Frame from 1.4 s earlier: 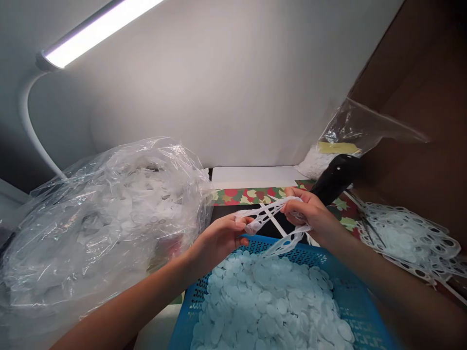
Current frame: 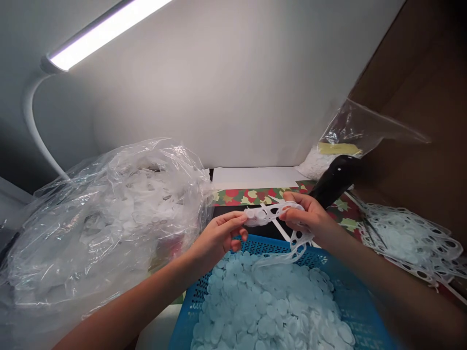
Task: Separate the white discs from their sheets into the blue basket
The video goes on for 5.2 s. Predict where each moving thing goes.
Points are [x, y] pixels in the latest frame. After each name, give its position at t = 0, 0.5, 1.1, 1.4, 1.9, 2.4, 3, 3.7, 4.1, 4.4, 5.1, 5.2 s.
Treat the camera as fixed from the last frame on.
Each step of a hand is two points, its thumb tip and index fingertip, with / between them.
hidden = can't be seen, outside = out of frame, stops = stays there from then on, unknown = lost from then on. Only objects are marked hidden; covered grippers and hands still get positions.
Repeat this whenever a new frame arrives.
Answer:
white perforated sheet strip: [277, 219] [277, 213] [279, 213] [280, 213] [285, 213] [284, 210] [281, 245] [280, 241] [278, 249] [277, 248] [275, 256] [274, 256]
left hand: [248, 217]/[252, 221] [241, 211]/[240, 218] [233, 214]/[233, 219] [230, 213]/[224, 227] [248, 217]/[259, 227] [240, 210]/[241, 202] [254, 228]/[247, 229] [267, 245]/[271, 246] [273, 255]/[265, 252] [267, 246]/[264, 252] [263, 240]/[263, 246] [261, 238]/[259, 247]
right hand: [280, 215]/[300, 215] [281, 211]/[301, 211] [287, 202]/[306, 203] [290, 198]/[309, 200] [294, 196]/[313, 200] [299, 197]/[320, 203] [281, 272]/[267, 252] [277, 246]/[276, 270] [272, 259]/[278, 279] [267, 267]/[272, 276] [268, 279]/[264, 282] [268, 279]/[262, 284]

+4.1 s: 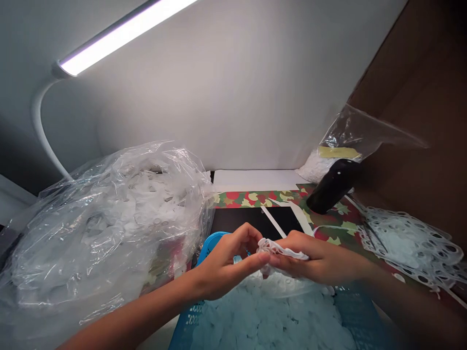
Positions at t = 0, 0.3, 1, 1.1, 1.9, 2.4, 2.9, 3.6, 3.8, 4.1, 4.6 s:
white perforated sheet strip: [279, 251] [278, 250] [275, 258] [275, 258] [277, 287] [280, 252] [277, 257] [281, 245] [280, 241] [278, 244] [279, 237]
left hand: [273, 257]/[266, 254] [268, 248]/[265, 254] [263, 242]/[264, 248] [262, 241]/[260, 249] [246, 223]/[244, 233] [261, 236]/[269, 250] [263, 242]/[254, 263] [271, 258]/[263, 269] [271, 255]/[268, 266] [270, 252]/[262, 265] [269, 248]/[273, 266]
right hand: [273, 261]/[278, 281] [268, 269]/[272, 279] [269, 281]/[264, 284] [269, 281]/[263, 286] [291, 327]/[282, 335] [279, 270]/[281, 280] [281, 272]/[291, 273] [272, 241]/[285, 251] [269, 244]/[277, 252] [266, 250]/[275, 259] [268, 238]/[272, 248]

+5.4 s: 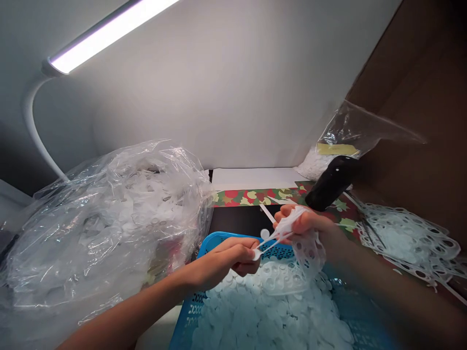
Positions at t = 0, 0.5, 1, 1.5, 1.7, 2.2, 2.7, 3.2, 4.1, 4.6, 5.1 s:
white perforated sheet strip: [301, 238] [310, 244] [287, 243] [302, 243] [311, 238] [277, 233] [265, 230] [263, 232] [262, 238] [272, 242] [272, 252]
left hand: [257, 255]/[244, 263] [246, 258]/[239, 264] [264, 241]/[268, 270] [258, 248]/[244, 267] [252, 248]/[237, 265] [262, 249]/[257, 258] [256, 238]/[251, 231] [242, 230]/[250, 242] [256, 232]/[257, 235] [255, 236]/[257, 249] [241, 241]/[233, 245]
right hand: [292, 231]/[300, 227] [317, 222]/[323, 218] [279, 245]/[292, 250] [305, 224]/[319, 224] [316, 205]/[324, 211] [281, 222]/[278, 246] [266, 231]/[267, 256] [263, 240]/[261, 238] [270, 267]/[258, 229] [280, 236]/[278, 239] [322, 244]/[313, 240]

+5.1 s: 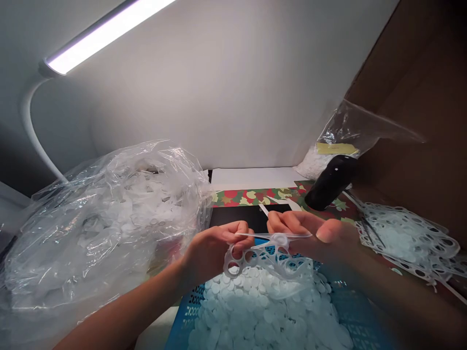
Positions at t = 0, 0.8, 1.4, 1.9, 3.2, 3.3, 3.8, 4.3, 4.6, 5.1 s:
white perforated sheet strip: [270, 253] [270, 258] [268, 248] [267, 253] [268, 262] [268, 262] [267, 264] stops
left hand: [239, 241]/[231, 246] [265, 252]/[251, 248] [251, 232]/[255, 231] [257, 241]/[257, 239] [259, 248]/[257, 247] [261, 251]/[258, 247] [255, 249]/[257, 249] [255, 253]/[257, 248] [256, 253]/[258, 249] [254, 253]/[255, 253]
right hand: [320, 244]/[312, 240] [283, 264]/[284, 247] [280, 250]/[278, 239] [282, 263]/[276, 249] [283, 271]/[280, 257] [282, 270]/[280, 256] [281, 274]/[279, 260] [279, 271]/[277, 257] [279, 267]/[278, 257] [278, 271]/[276, 260]

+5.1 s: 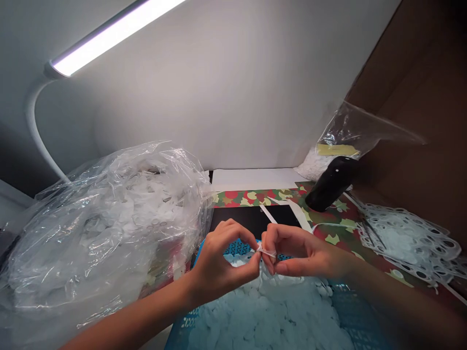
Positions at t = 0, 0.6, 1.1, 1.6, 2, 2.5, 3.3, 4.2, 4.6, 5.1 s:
left hand: [255, 253]/[257, 253] [258, 257]/[259, 257] [258, 260]/[259, 258] [258, 262]/[257, 260] [260, 262]/[258, 260] [257, 262]/[256, 262] [256, 262]/[256, 262] [257, 268]/[259, 266] stops
right hand: [279, 271]/[278, 260] [279, 273]/[279, 265] [279, 275]/[277, 266] [278, 275]/[277, 266] [277, 275]/[277, 266] [278, 276]/[276, 266] [276, 278]/[276, 267] [275, 283]/[275, 272] stops

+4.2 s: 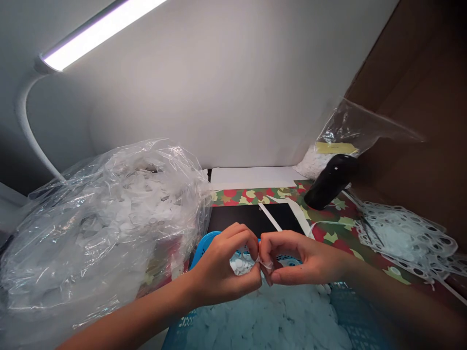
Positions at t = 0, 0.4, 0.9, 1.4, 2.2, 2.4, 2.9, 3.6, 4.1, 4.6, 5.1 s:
white perforated sheet strip: [265, 272] [265, 272] [265, 272] [268, 275] [281, 294] [288, 299] [296, 282] [292, 276] [289, 271] [300, 257] [358, 213]
left hand: [255, 267]/[257, 264] [256, 266]/[257, 265] [255, 266]/[257, 264] [254, 272]/[254, 268] [254, 313]/[251, 300] [253, 323]/[246, 307] [260, 292]/[237, 284] [253, 275]/[240, 274] outside/[299, 314] [264, 338]/[291, 294] [266, 309]/[287, 283]
right hand: [273, 282]/[273, 271] [274, 281]/[273, 271] [274, 281]/[274, 271] [283, 282]/[293, 263] [306, 288]/[312, 261] [301, 301]/[300, 276] [286, 246]/[284, 240] [289, 239]/[291, 237] [289, 234]/[294, 231] [292, 221]/[303, 223] outside

